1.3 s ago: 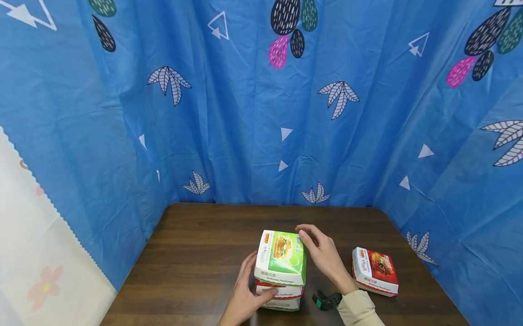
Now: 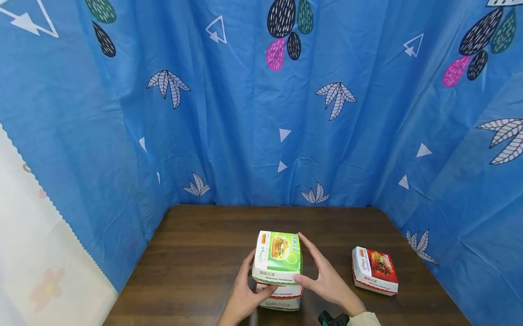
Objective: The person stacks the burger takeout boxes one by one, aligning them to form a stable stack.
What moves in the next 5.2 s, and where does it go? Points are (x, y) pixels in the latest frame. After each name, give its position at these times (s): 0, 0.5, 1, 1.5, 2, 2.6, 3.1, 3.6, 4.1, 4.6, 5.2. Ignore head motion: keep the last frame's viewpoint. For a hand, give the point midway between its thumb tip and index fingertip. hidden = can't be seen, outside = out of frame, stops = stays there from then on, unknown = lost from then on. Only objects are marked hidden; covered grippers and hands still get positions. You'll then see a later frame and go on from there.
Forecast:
right hand: (297, 256) (298, 257) (299, 256) (301, 257) (316, 257) (368, 255) (385, 269) (383, 278) (375, 274) (374, 274) (371, 271)

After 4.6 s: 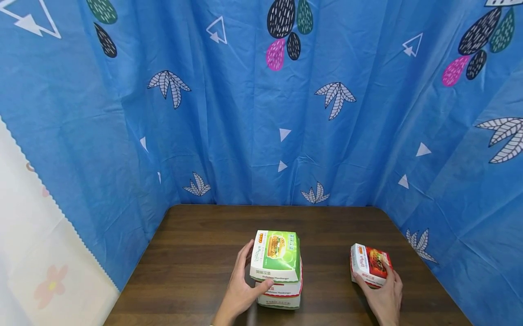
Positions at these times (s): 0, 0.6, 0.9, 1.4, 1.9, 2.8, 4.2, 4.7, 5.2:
red and white burger box: (372, 266) (369, 264) (368, 264) (364, 261) (352, 245) (329, 227) (281, 235) (279, 235) (273, 237)
right hand: (374, 272) (370, 270) (370, 271) (370, 268) (363, 252) (346, 236) (299, 239) (295, 240) (294, 244)

